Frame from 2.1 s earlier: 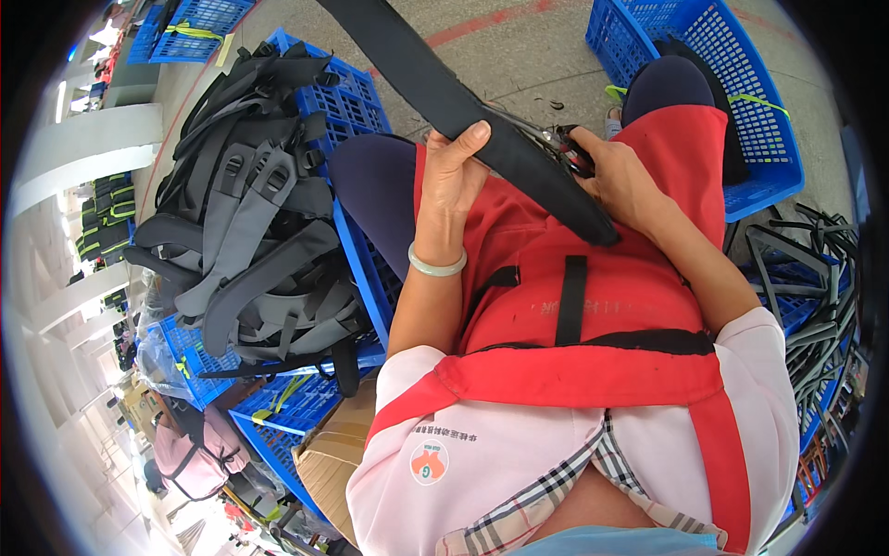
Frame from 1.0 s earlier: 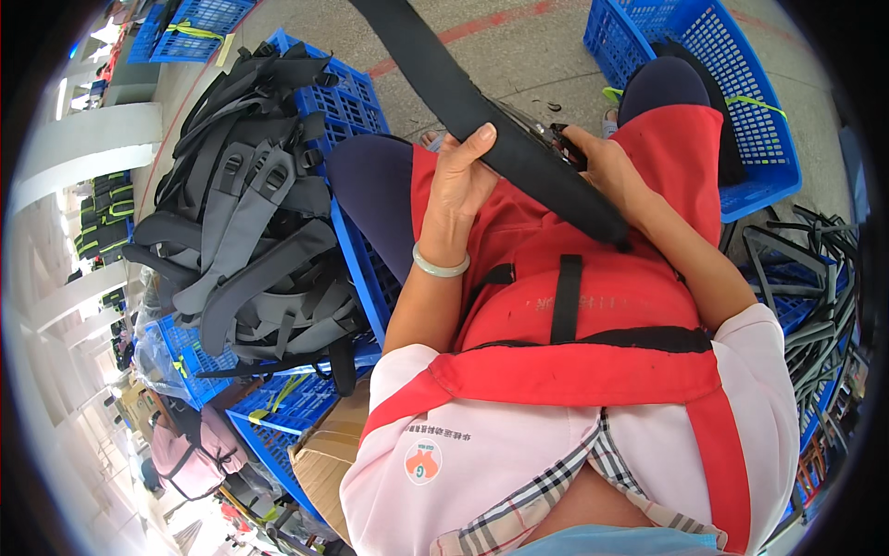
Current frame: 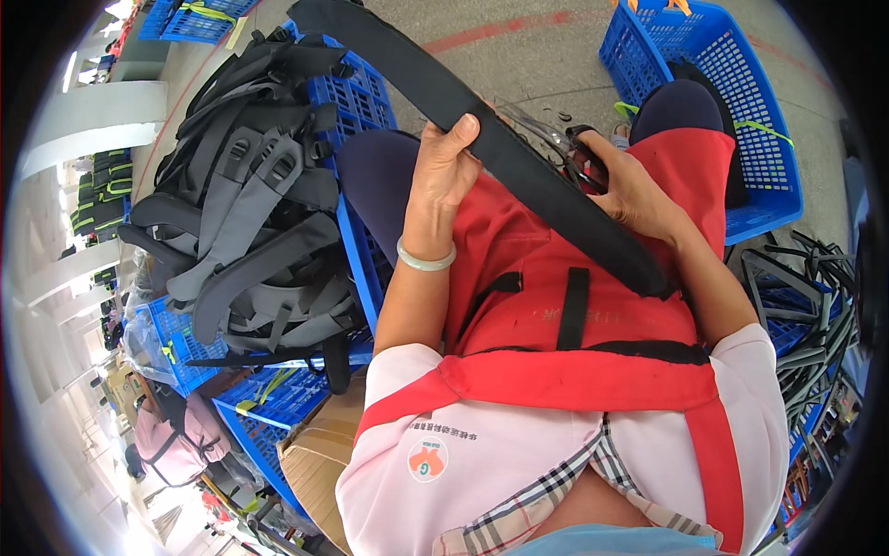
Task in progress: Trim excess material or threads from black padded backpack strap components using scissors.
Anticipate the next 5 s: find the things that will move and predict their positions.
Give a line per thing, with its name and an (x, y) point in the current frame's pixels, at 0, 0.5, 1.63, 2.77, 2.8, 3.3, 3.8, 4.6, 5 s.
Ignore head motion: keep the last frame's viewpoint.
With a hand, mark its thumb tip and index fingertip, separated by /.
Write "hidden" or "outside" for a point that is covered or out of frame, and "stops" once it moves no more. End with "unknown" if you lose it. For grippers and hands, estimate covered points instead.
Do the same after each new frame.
black-handled scissors: (564, 146) (550, 147) (551, 139) (547, 131) (547, 129) (549, 123) (549, 128) stops
black padded backpack strap: (489, 139) (488, 134) (499, 140) (500, 134) (499, 134) (504, 135) stops
left hand: (470, 118)/(475, 101) (487, 125)/(485, 107) (484, 116)/(486, 102) (475, 108)/(474, 92) (475, 109)/(475, 92) (479, 113)/(479, 98) (482, 113)/(474, 99) stops
right hand: (573, 198)/(576, 154) (564, 193)/(571, 145) (562, 177)/(566, 148) (558, 166)/(564, 132) (558, 166)/(565, 130) (565, 161)/(567, 126) (572, 175)/(570, 120) (568, 171)/(568, 125) (565, 164)/(566, 134)

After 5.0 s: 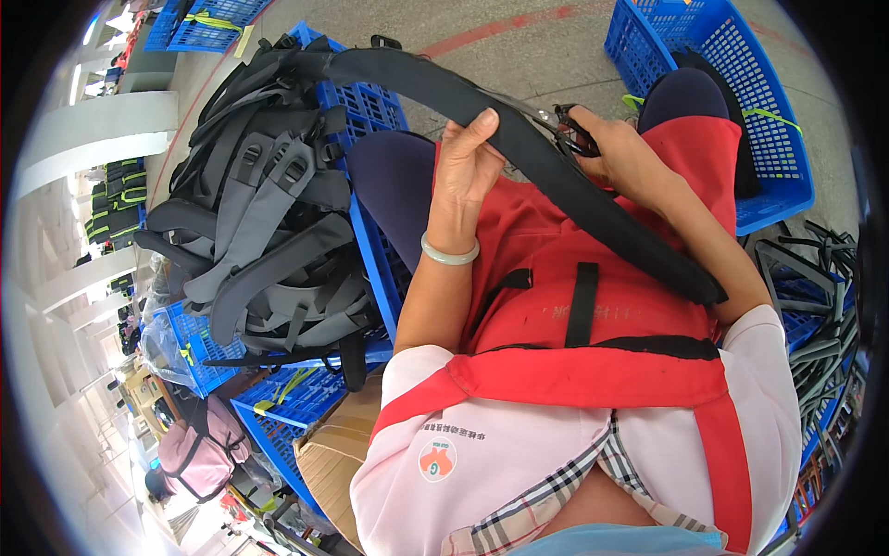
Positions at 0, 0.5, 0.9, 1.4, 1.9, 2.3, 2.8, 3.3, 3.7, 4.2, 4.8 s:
black-handled scissors: (554, 124) (593, 99) (731, 68) (744, 155) (737, 87) (673, 42) (668, 41) (527, 112) (559, 154) (527, 146) (541, 145)
black padded backpack strap: (511, 133) (521, 130) (682, 106) (716, 110) hidden hidden hidden hidden hidden hidden hidden
black padded backpack strap: (272, 264) (272, 264) (272, 264) (272, 264) (272, 264) (272, 264) (276, 268) (381, 147) (419, 127) (436, 115) (449, 112)
left hand: (489, 114)/(486, 100) (486, 86)/(486, 76) (515, 37)/(531, 31) (552, 110)/(557, 105) (504, 77)/(503, 65) (297, 215)/(278, 212) (272, 258)/(269, 262) (418, 186)/(404, 143) (400, 132)/(388, 119) (439, 130)/(431, 112) (456, 121)/(448, 103)
right hand: (570, 157)/(570, 127) (572, 123)/(584, 117) (703, 67)/(702, 72) (728, 140)/(730, 145) (730, 89)/(721, 83) (676, 55)/(681, 41) (673, 53)/(677, 39) (513, 162)/(519, 144) (549, 195)/(556, 176) (526, 196)/(533, 135) (536, 198)/(539, 133)

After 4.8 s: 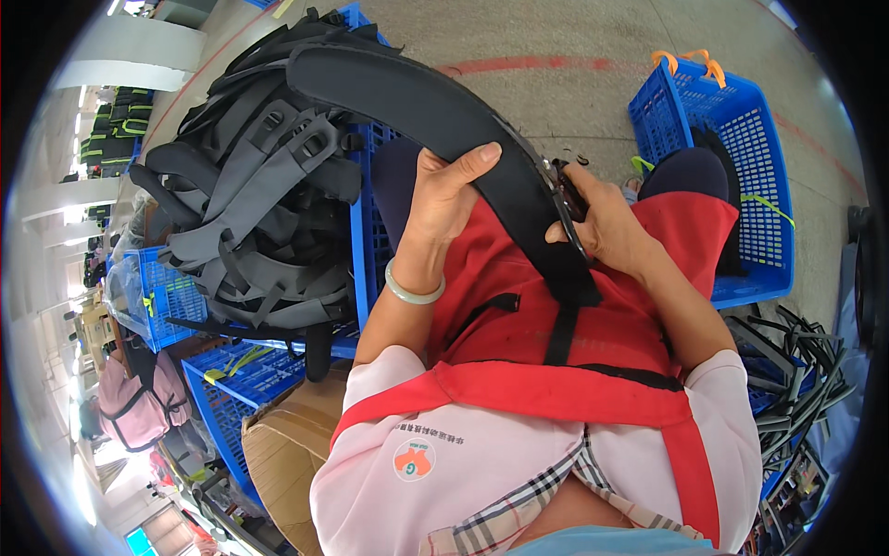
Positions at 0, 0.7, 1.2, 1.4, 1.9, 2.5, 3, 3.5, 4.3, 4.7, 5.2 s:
black-handled scissors: (557, 192) (568, 169) (639, 125) (628, 137) (605, 138) (604, 182) (624, 194) (644, 197) (642, 169) (644, 136) (712, 155)
black padded backpack strap: (472, 135) (490, 115) (496, 241) (490, 253) (477, 262) (469, 265) (483, 272) (498, 278) (499, 281) (517, 249) (530, 179)
left hand: (492, 151)/(489, 132) (506, 119)/(501, 101) (505, 278)/(501, 253) (507, 240)/(487, 230) (557, 182)/(562, 164) (546, 165)/(553, 149) (562, 189)/(566, 174) (582, 214)/(587, 198) (583, 215)/(589, 197) (534, 159)/(520, 108) (406, 146)/(350, 132)
right hand: (540, 239)/(557, 180) (546, 204)/(568, 176) (596, 141)/(608, 133) (592, 152)/(599, 147) (585, 163)/(583, 163) (592, 244)/(615, 184) (618, 252)/(635, 208) (645, 248)/(661, 204) (646, 221)/(666, 185) (613, 155)/(611, 149) (692, 150)/(678, 150)

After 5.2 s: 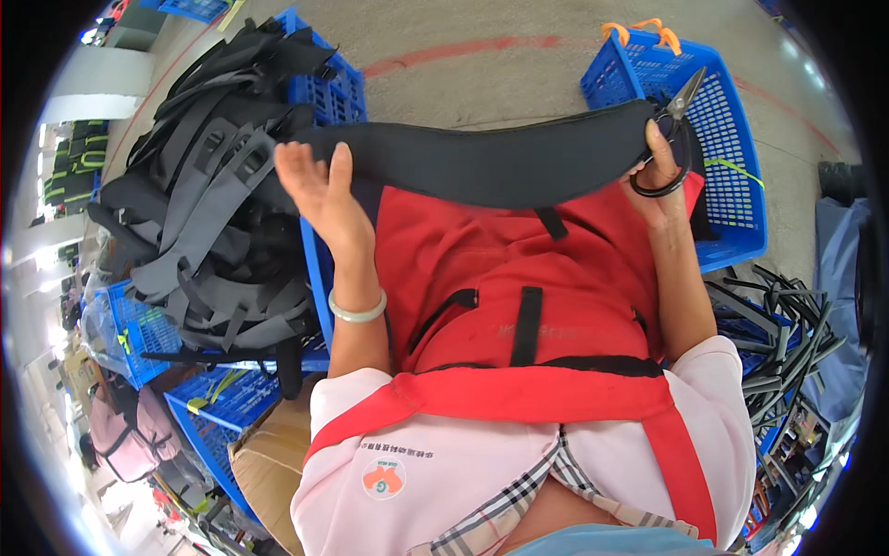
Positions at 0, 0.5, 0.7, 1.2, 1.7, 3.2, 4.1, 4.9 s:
black-handled scissors: (670, 122) (618, 159) (606, 162) (589, 169) (649, 162) (665, 100) (607, 101) (536, 150)
black padded backpack strap: (479, 167) (455, 141) (433, 138) (418, 126) (579, 182) hidden hidden hidden
black and gray padded backpack strap: (187, 185) (187, 185) (187, 185) (187, 185) (187, 185) (187, 185) (184, 139) (408, 95)
left hand: (342, 151)/(286, 144) (483, 151)/(485, 130) (479, 160)/(473, 135) (480, 164)/(471, 139) (536, 194)/(545, 169) (342, 137)/(341, 123) (192, 148)/(176, 138) (401, 135)/(430, 119)
right hand: (648, 119)/(632, 120) (576, 187)/(577, 171) (560, 202)/(563, 182) (554, 200)/(558, 184) (663, 186)/(674, 160) (650, 104)/(657, 100) (616, 121)/(618, 99) (506, 182)/(526, 171)

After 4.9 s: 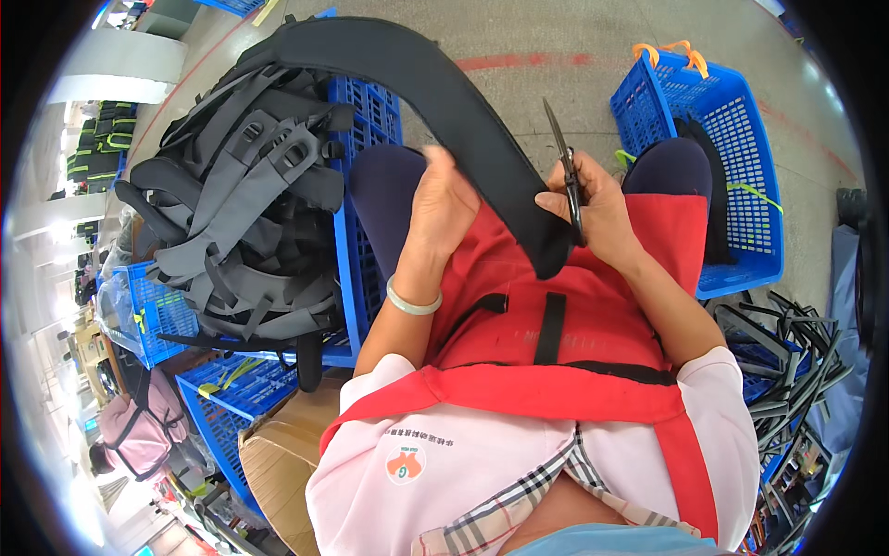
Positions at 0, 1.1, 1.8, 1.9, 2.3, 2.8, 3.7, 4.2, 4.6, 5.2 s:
black-handled scissors: (569, 167) (559, 200) (631, 91) (623, 99) (607, 127) (570, 134) (551, 200) (576, 193) (602, 197) (627, 192)
black and gray padded backpack strap: (451, 104) (417, 105) (463, 207) (476, 265) (478, 289) (465, 283) (465, 282) (473, 287) (484, 288) (495, 293)
left hand: (443, 142)/(471, 128) (424, 103)/(421, 87) (475, 234)/(477, 212) (482, 301)/(479, 277) (484, 278)/(457, 276) (525, 190)/(529, 181) (490, 158)/(497, 148) (516, 177)/(523, 160) (536, 192)/(544, 173) (564, 206)/(569, 190)
right hand: (540, 195)/(560, 186) (543, 227)/(561, 215) (589, 109)/(594, 98) (581, 125)/(590, 119) (574, 148)/(583, 148) (552, 176)/(561, 156) (536, 248)/(555, 219) (564, 247)/(582, 214) (597, 251)/(616, 215) (631, 248)/(645, 201)

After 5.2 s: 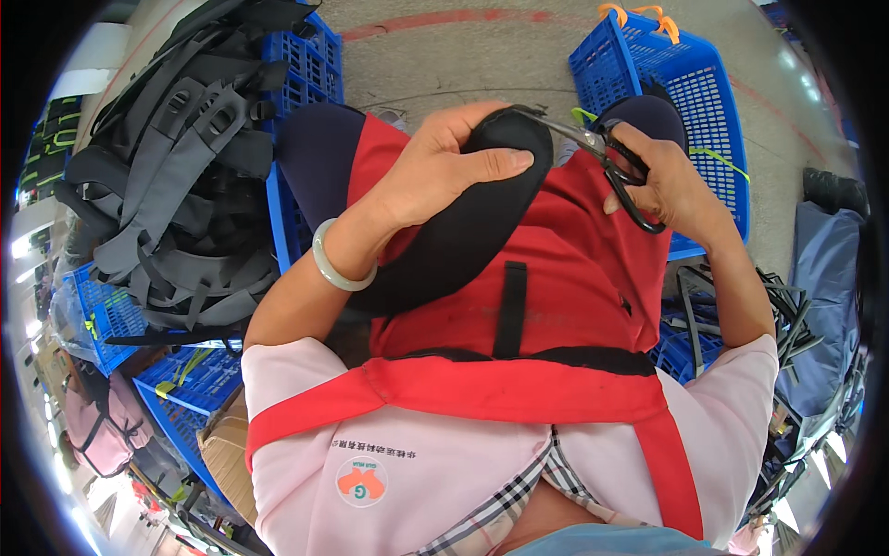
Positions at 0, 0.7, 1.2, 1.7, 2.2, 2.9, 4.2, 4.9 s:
black-handled scissors: (597, 145) (621, 128) (612, 120) (571, 130) (640, 115) (600, 128) (518, 143) (503, 141)
black and gray padded backpack strap: (447, 257) (461, 261) (463, 262) (455, 248) (417, 47) (367, 86) (421, 90) (426, 100)
left hand: (527, 155)/(533, 138) (559, 185)/(574, 158) (566, 191)/(579, 166) (520, 146)/(526, 105) (371, 112)/(364, 80) (359, 66)/(362, 53) (447, 114)/(447, 87) (445, 120)/(448, 106)
right hand: (602, 205)/(617, 155) (650, 173)/(651, 113) (641, 137)/(637, 79) (545, 164)/(543, 141) (577, 139)/(576, 119) (554, 152)/(559, 136) (513, 179)/(526, 146) (502, 187)/(518, 147)

